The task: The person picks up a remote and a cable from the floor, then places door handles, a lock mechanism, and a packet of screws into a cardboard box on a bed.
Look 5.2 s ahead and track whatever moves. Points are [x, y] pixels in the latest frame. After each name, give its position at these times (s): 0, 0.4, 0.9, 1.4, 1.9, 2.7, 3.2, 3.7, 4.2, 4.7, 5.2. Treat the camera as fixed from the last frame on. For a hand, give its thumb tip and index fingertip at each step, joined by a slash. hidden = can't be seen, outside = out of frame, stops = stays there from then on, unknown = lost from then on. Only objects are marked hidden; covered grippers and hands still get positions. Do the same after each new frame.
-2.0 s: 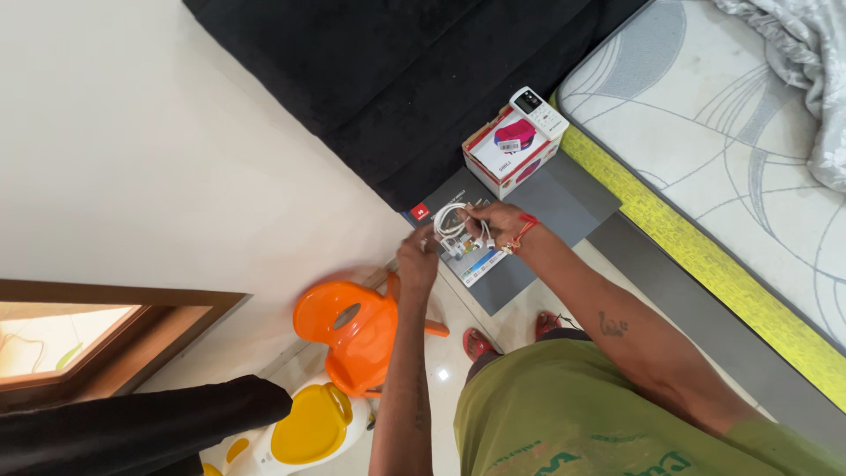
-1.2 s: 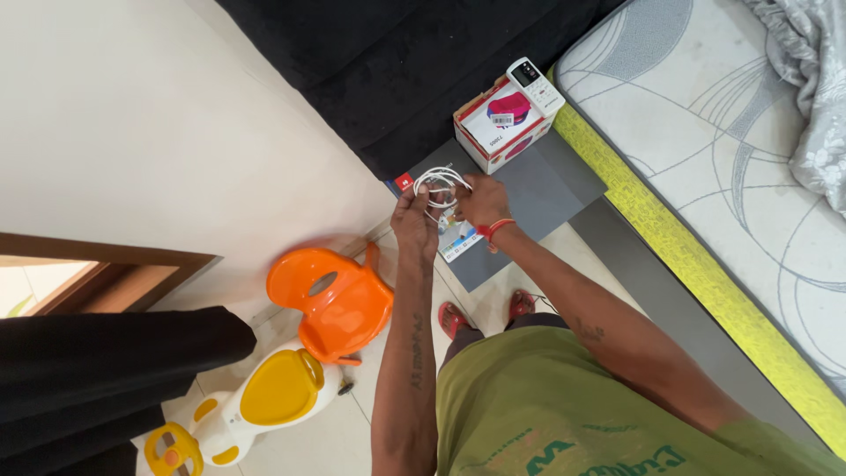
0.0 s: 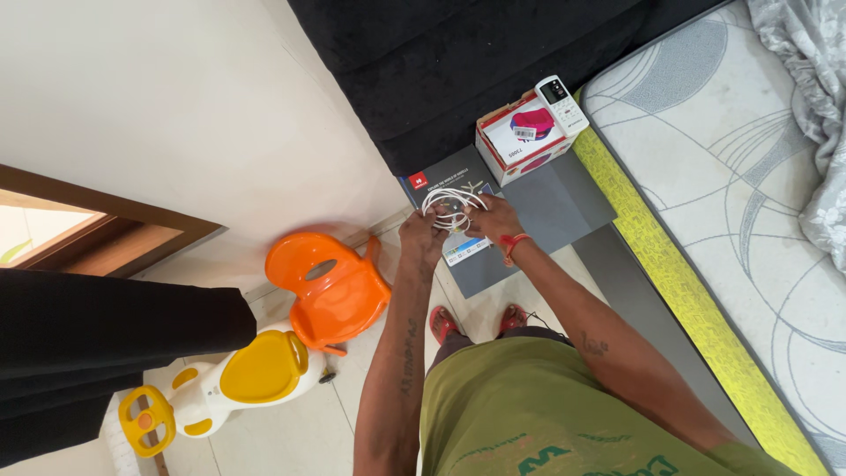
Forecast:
coiled white cable: [451, 206] [442, 202] [437, 206] [450, 206] [453, 198] [439, 176] [449, 204] [450, 204] [446, 208] [452, 218] [453, 219]
left hand: [430, 208]/[438, 207] [421, 201]/[424, 195] [417, 203]/[425, 202] [436, 201]/[443, 203] [437, 195]/[444, 194] [421, 171]/[427, 173] [436, 201]/[441, 202] [436, 195]/[444, 200] [434, 201]/[440, 201] [440, 217]/[444, 219] [444, 214]/[448, 212]
right hand: [465, 206]/[466, 207] [459, 203]/[456, 203] [468, 198]/[465, 203] [473, 208]/[470, 207] [466, 187]/[460, 197] [464, 166]/[460, 167] [466, 192]/[467, 194] [462, 210]/[460, 209] [468, 195]/[460, 199] [468, 206]/[468, 204] [469, 208]/[468, 203]

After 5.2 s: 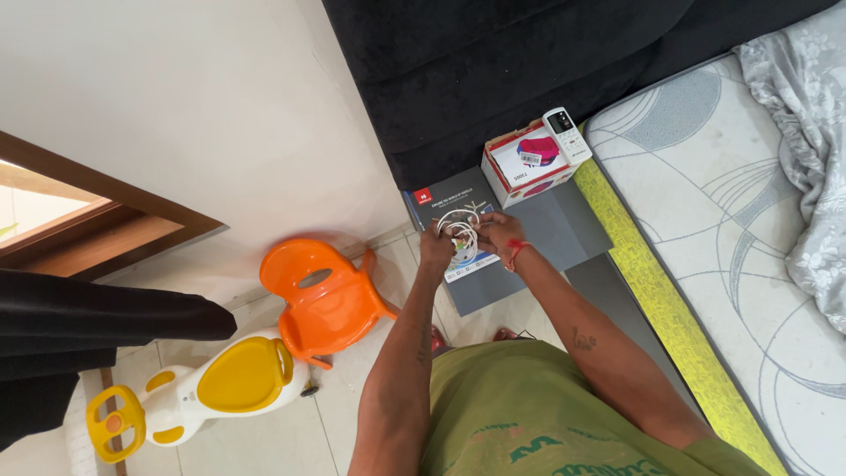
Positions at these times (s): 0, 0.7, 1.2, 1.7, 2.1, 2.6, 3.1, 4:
coiled white cable: [459, 234] [452, 222] [447, 224] [447, 231] [452, 232] [450, 226] [445, 222] [454, 228]
left hand: [450, 228]/[454, 227] [442, 216]/[445, 215] [434, 222]/[435, 218] [441, 226]/[445, 224] [445, 222]/[448, 219] [442, 219]/[443, 215] [424, 214]/[419, 207] [440, 215]/[439, 212]
right hand: [476, 224]/[475, 219] [468, 226]/[470, 220] [462, 237]/[476, 203] [457, 236]/[456, 213] [463, 228]/[460, 230] [462, 227]/[462, 217] [462, 220]/[464, 216] [477, 240]/[477, 238]

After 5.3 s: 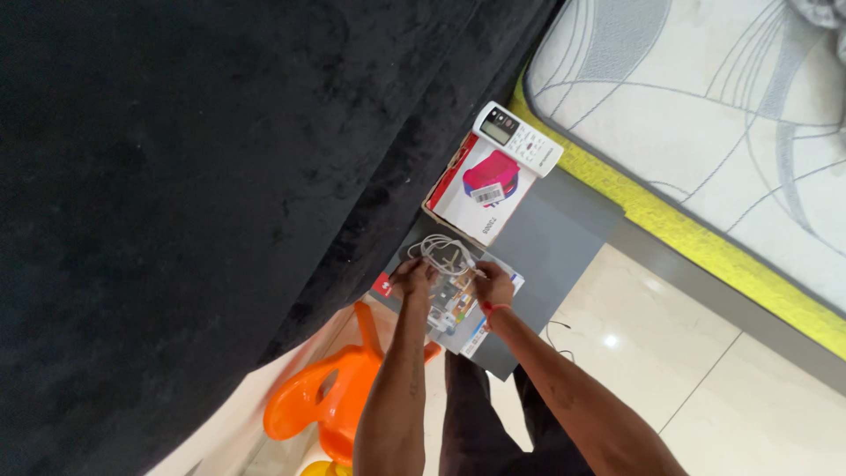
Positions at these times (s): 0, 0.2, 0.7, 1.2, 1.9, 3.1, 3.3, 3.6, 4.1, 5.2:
left hand: [424, 259]/[421, 258] [424, 251]/[421, 247] [445, 265]/[441, 266] [439, 335]/[439, 331] outside outside outside outside outside outside
right hand: [473, 273]/[479, 266] [469, 266]/[471, 255] [472, 287]/[467, 251] [496, 312]/[492, 288] [490, 424]/[484, 408] outside outside outside outside outside

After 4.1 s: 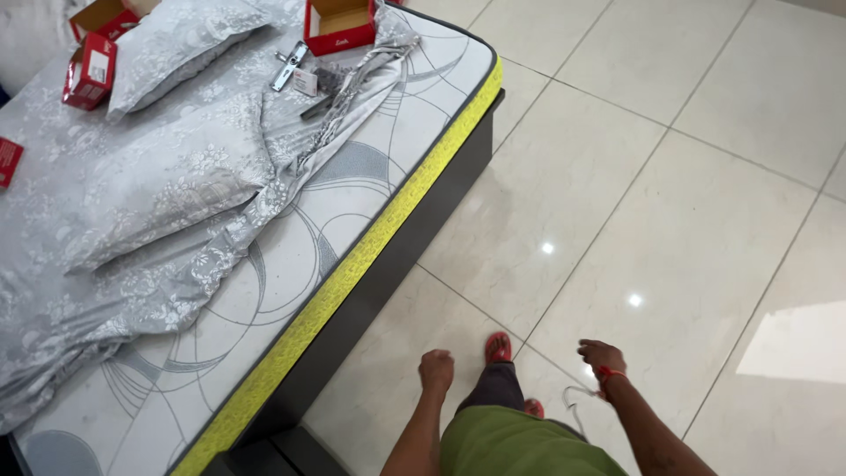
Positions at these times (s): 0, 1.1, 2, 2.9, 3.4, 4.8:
grey floral bedsheet: [152, 178] [152, 178] [152, 178] [152, 178] [152, 178] [294, 46]
left hand: [449, 356]/[450, 352] [552, 200]/[556, 209] [552, 85]/[555, 92] outside/[521, 4] outside outside/[390, 4]
right hand: [581, 349]/[579, 342] [654, 158]/[644, 161] [608, 44]/[599, 52] outside outside outside

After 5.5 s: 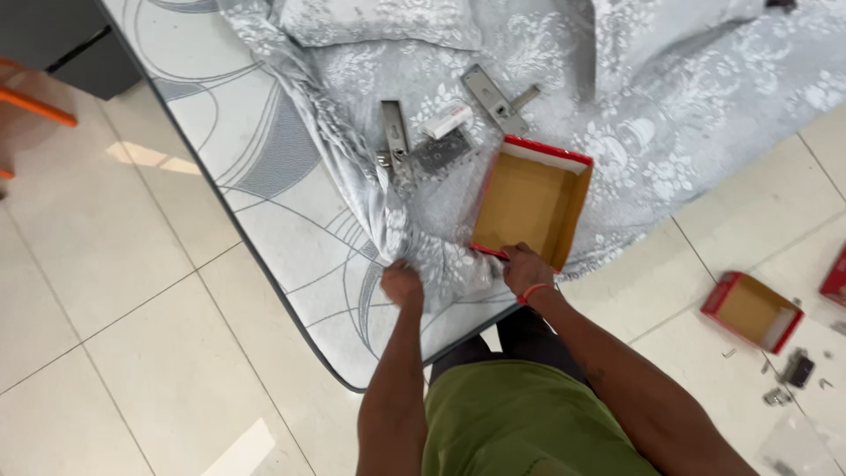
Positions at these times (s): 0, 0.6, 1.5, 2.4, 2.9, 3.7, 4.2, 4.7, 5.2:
open red cardboard box: [531, 205] [533, 215] [513, 212] [521, 210] [512, 210] stops
grey floral bedsheet: [516, 119] [482, 176] [519, 144] stops
small flat white carton with red logo: hidden [393, 240] [393, 240] [393, 240] [393, 240] [432, 219] [473, 228] [499, 227] [491, 225]
left hand: [406, 272]/[405, 263] [332, 359]/[329, 355] [490, 269]/[485, 262] [488, 245]/[483, 234] [432, 244]/[417, 235] [449, 210]/[412, 203] [470, 229]/[462, 223] [492, 224]/[493, 216] [480, 228]/[468, 230]
right hand: [510, 271]/[506, 252] [512, 270]/[497, 261] [541, 267]/[527, 267] [577, 212]/[577, 209] [561, 214]/[565, 212] [440, 211]/[446, 201] [487, 213]/[479, 207] [510, 204]/[504, 200] [514, 205]/[509, 203]

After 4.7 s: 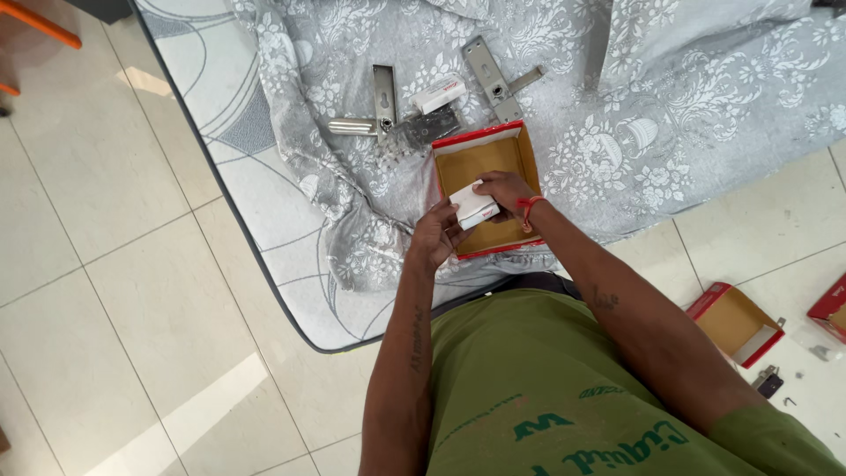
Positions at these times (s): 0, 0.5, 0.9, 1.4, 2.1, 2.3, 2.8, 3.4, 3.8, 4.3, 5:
small flat white carton with red logo: [473, 205] [467, 200] [453, 202] [451, 208] [461, 205] [464, 205] [465, 198] [473, 199] [475, 207] [482, 207] [482, 210]
left hand: [454, 205]/[459, 196] [445, 206]/[436, 205] [429, 210]/[429, 205] [433, 218]/[425, 199] [471, 231]/[441, 193] [478, 234]/[449, 192] [476, 227]/[462, 194] [459, 202]/[467, 195] [471, 214]/[469, 207] [491, 237]/[486, 206] [481, 241]/[462, 181]
right hand: [475, 186]/[474, 181] [482, 188]/[480, 184] [471, 185]/[466, 175] [475, 204]/[465, 180] [484, 206]/[468, 182] [488, 205]/[476, 182] [476, 211]/[471, 169] [485, 183]/[487, 174] [486, 186]/[490, 179] [489, 200]/[488, 195] [486, 194]/[483, 177]

